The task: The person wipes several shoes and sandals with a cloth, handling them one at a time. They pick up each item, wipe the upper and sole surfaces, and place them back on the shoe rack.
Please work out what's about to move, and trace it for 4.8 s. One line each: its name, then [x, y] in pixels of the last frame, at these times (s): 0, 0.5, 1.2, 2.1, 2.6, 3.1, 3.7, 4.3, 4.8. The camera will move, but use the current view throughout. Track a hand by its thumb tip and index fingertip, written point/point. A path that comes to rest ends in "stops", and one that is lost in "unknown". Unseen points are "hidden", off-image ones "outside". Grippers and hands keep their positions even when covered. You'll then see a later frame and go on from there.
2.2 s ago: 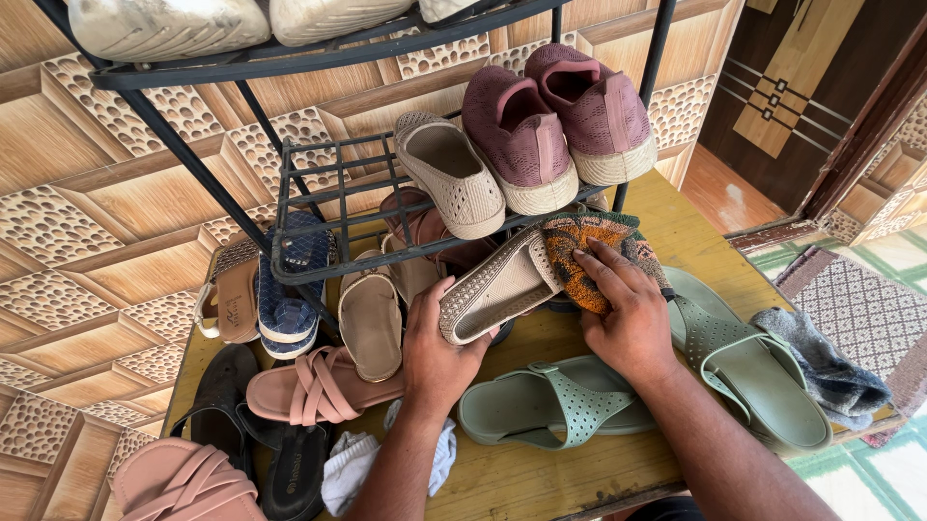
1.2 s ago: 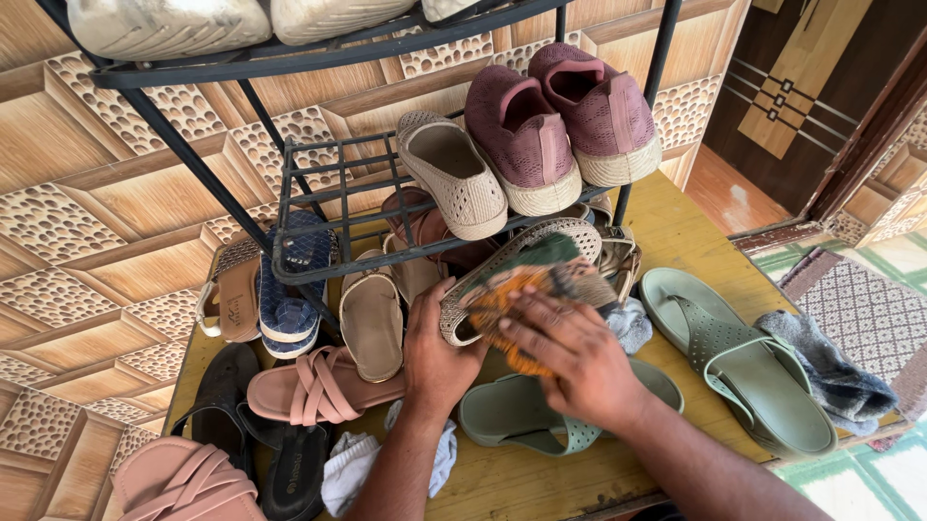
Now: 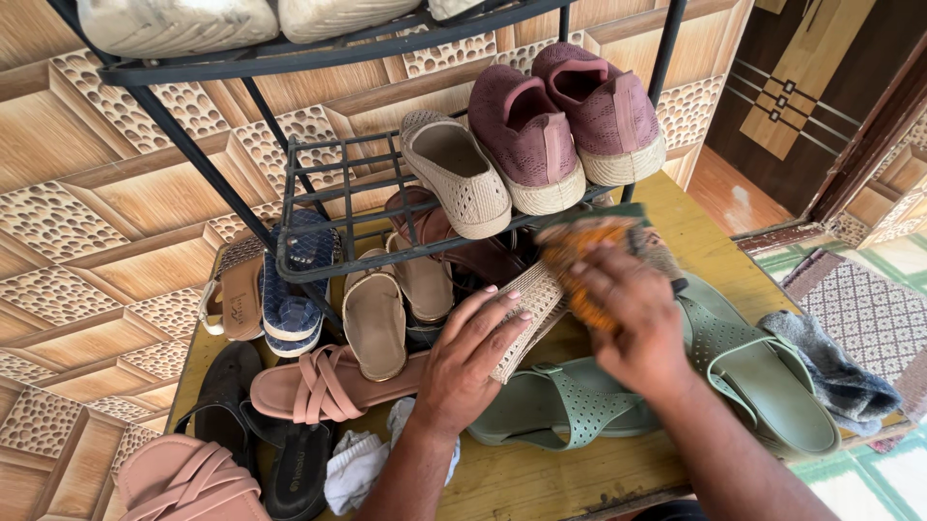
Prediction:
beige perforated slip-on shoe: [533, 307] [557, 266] [546, 293] [526, 299] [523, 285] [502, 296] [509, 276] [507, 288] [507, 296]
orange patterned cloth: [594, 260] [539, 327] [622, 252] [566, 305] [659, 264] [596, 259] [501, 331] [677, 260] [593, 258]
left hand: [496, 349]/[524, 316] [497, 343]/[489, 309] [497, 349]/[528, 317] [487, 354]/[510, 312] [487, 318]/[460, 296] [464, 300]/[454, 304] [450, 309]/[443, 305] [451, 301]/[445, 305] [486, 316]/[441, 276]
right hand: [607, 323]/[578, 269] [587, 382]/[565, 349] [636, 299]/[642, 234] [600, 350]/[588, 314] [669, 301]/[694, 262] [603, 321]/[599, 251] [533, 400]/[490, 360] [669, 306]/[695, 263] [603, 320]/[590, 251]

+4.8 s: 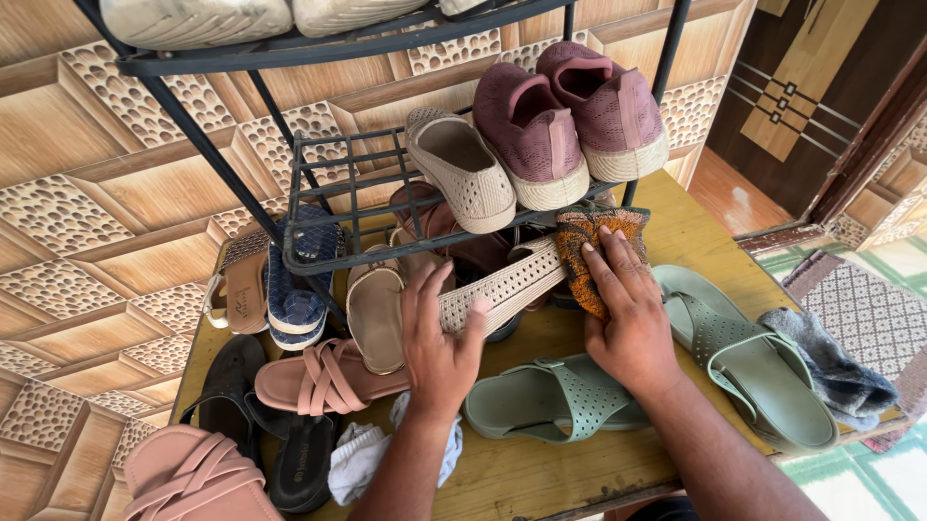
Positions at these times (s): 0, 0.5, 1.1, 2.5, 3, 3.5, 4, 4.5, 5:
beige perforated slip-on shoe: [510, 287] [515, 286] [545, 247] [546, 243] [523, 279] [519, 284] [514, 289] [563, 245] [516, 281]
orange patterned cloth: [594, 250] [595, 250] [521, 316] [525, 307] [639, 270] [603, 254] [595, 258] [518, 309] [644, 261]
left hand: [489, 306]/[445, 267] [510, 323]/[478, 276] [496, 328]/[474, 276] [488, 324]/[471, 275] [506, 319]/[474, 276] [507, 320]/[478, 279] [508, 321]/[479, 280] [498, 327]/[473, 275] [504, 318]/[476, 276]
right hand: [603, 311]/[591, 243] [600, 314]/[585, 248] [555, 382]/[529, 343] [551, 380]/[506, 346] [654, 323]/[662, 281] [599, 305]/[620, 237] [601, 318]/[589, 251] [555, 383]/[501, 343] [652, 306]/[673, 258]

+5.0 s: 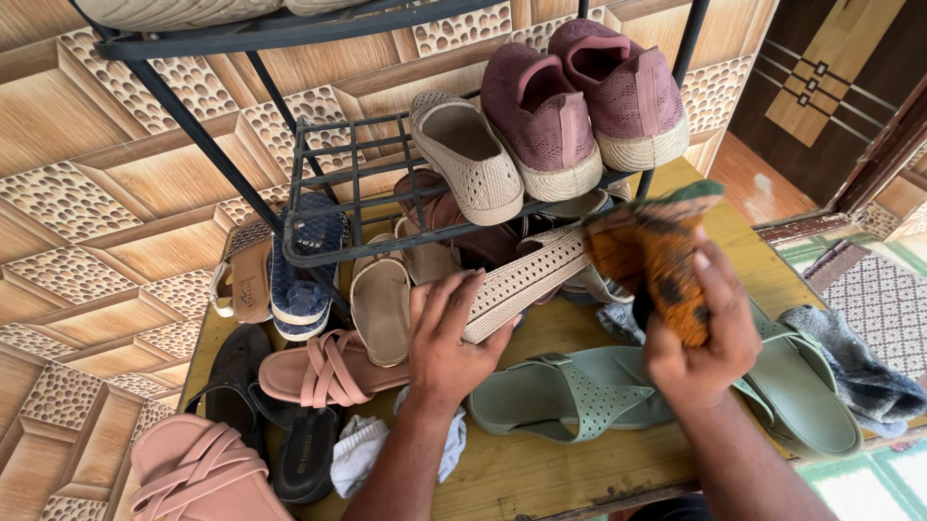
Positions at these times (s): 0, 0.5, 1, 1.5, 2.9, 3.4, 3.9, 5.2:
beige perforated slip-on shoe: [524, 278] [527, 279] [507, 288] [502, 310] [384, 166] [377, 170] [376, 176] [287, 163]
beige perforated slip-on shoe: [466, 158] [466, 158] [466, 158] [466, 158] [466, 158] [466, 158] [442, 137] [357, 132]
orange patterned cloth: [662, 260] [634, 251] [543, 295] [638, 254] [607, 268] [543, 319] stops
left hand: [511, 315]/[482, 272] [512, 317]/[481, 276] [503, 323]/[475, 277] [477, 369]/[451, 322] [437, 224]/[421, 174] [456, 245]/[425, 177] [442, 276]/[401, 200] [346, 268]/[302, 194]
right hand: [669, 308]/[694, 258] [643, 306]/[647, 245] [572, 361]/[552, 323] [648, 307]/[692, 254] [632, 311]/[645, 257] [491, 306]/[487, 241] [467, 249]/[435, 173] [366, 239]/[344, 195]

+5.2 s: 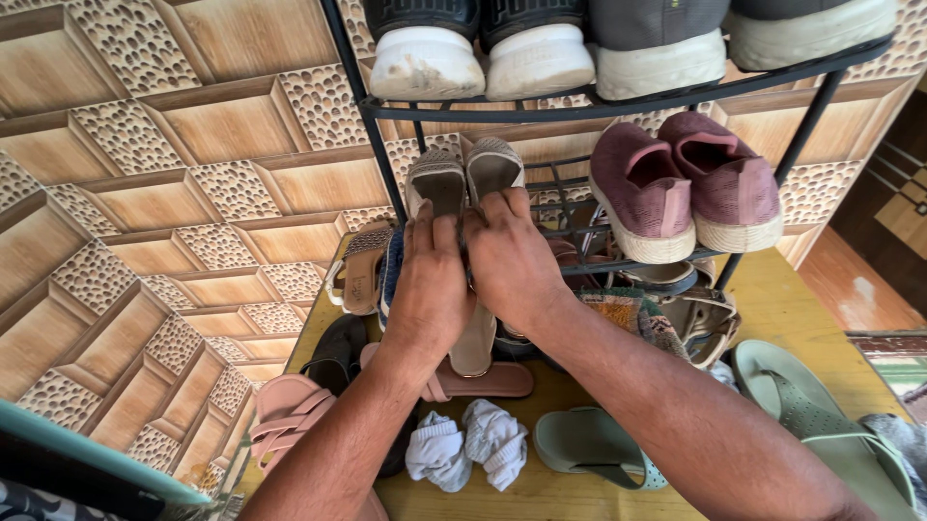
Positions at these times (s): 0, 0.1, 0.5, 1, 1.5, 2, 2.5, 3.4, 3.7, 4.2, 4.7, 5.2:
beige perforated slip-on shoe: [436, 188] [438, 189] [435, 195] [432, 193] [434, 216] stops
beige perforated slip-on shoe: [495, 174] [496, 178] [489, 184] [486, 184] [492, 205] stops
mauve knit sneaker (left shoe): [642, 192] [642, 192] [642, 192] [642, 192] [642, 192] [638, 166] [635, 164] [566, 168] [560, 174] [559, 173] [562, 185] [558, 206]
mauve knit sneaker (right shoe): [723, 181] [723, 181] [723, 181] [723, 181] [723, 181] [712, 160] [705, 155] [636, 167] [628, 168] [621, 173] [624, 182] [628, 201]
orange patterned cloth: [623, 316] [623, 316] [623, 316] [623, 316] [623, 316] [623, 316] [623, 316] [623, 316] [623, 316] [623, 316] [623, 316] [612, 352]
left hand: [464, 280]/[448, 215] [462, 279]/[449, 216] [459, 267]/[442, 217] [467, 262]/[443, 212] [551, 244]/[525, 182] [700, 247]/[671, 163] [687, 229]/[660, 169] [614, 235]/[582, 189] [593, 249]/[564, 196] [606, 245]/[576, 204] [606, 247]/[583, 188] [573, 364]/[586, 316]
right hand: [487, 259]/[478, 221] [487, 262]/[475, 225] [496, 264]/[468, 216] [494, 263]/[469, 200] [560, 264]/[551, 187] [693, 225]/[775, 121] [687, 205]/[741, 150] [631, 209]/[680, 177] [617, 212]/[658, 159] [620, 218]/[655, 185] [617, 231]/[655, 173] [628, 344]/[626, 336]

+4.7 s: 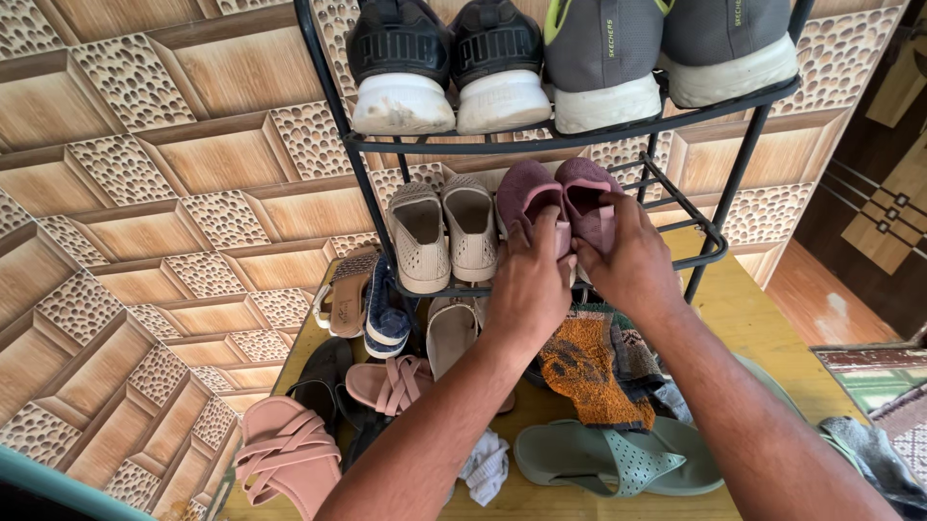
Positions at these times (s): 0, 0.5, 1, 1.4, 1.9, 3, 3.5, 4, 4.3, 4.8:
orange patterned cloth: [594, 370] [579, 359] [572, 349] [567, 344] [596, 341] [658, 343] [672, 340] [684, 330] stops
beige sandal with gold strap: [452, 333] [452, 333] [452, 333] [452, 333] [445, 338] [461, 357] [569, 330] [574, 332] [566, 337] [559, 334]
left hand: [569, 261]/[546, 208] [543, 370]/[555, 325] [539, 357]/[541, 334] [449, 312]/[450, 316] [431, 335]/[416, 342] [433, 373]/[423, 353] [519, 343]/[518, 326] [532, 343]/[521, 327] [516, 362]/[493, 359] [503, 324]/[527, 352]
right hand: [580, 247]/[612, 194] [592, 351]/[590, 343] [556, 407]/[563, 344] [568, 396]/[564, 351] [612, 365]/[612, 335] [711, 351]/[695, 328] [725, 347]/[708, 326] [739, 338]/[719, 319] [743, 336]/[723, 318] [728, 336]/[716, 323]

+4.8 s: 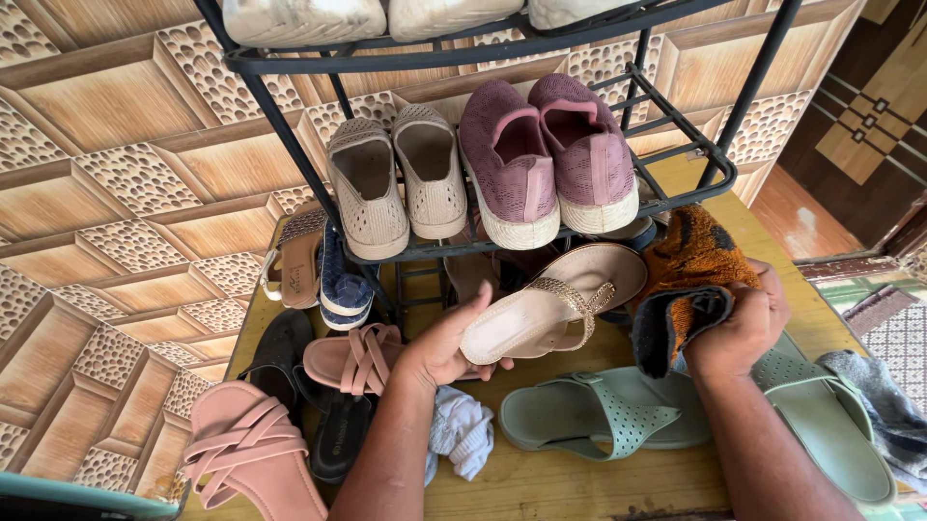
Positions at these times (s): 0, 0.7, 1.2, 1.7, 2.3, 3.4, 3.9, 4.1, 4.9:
orange patterned cloth: [688, 278] [633, 324] [646, 297] [594, 351] [618, 353] [618, 318] [612, 341] [603, 340] [686, 313]
beige sandal with gold strap: [553, 304] [543, 300] [543, 304] [577, 293] [588, 291] [545, 347] [527, 332] [517, 330] [538, 315]
left hand: [486, 291]/[516, 318] [492, 299]/[532, 304] [497, 290]/[548, 296] [522, 296]/[556, 273] [521, 296]/[555, 273] [497, 293]/[490, 294] [489, 286]/[477, 283] [487, 282]/[480, 274] [474, 273]/[466, 267]
right hand: [747, 283]/[731, 268] [641, 368]/[646, 324] [659, 337]/[672, 285] [570, 412]/[550, 357] [563, 393]/[544, 334] [642, 344]/[622, 302] [599, 332]/[561, 317] [586, 336]/[563, 301] [677, 294]/[644, 256]

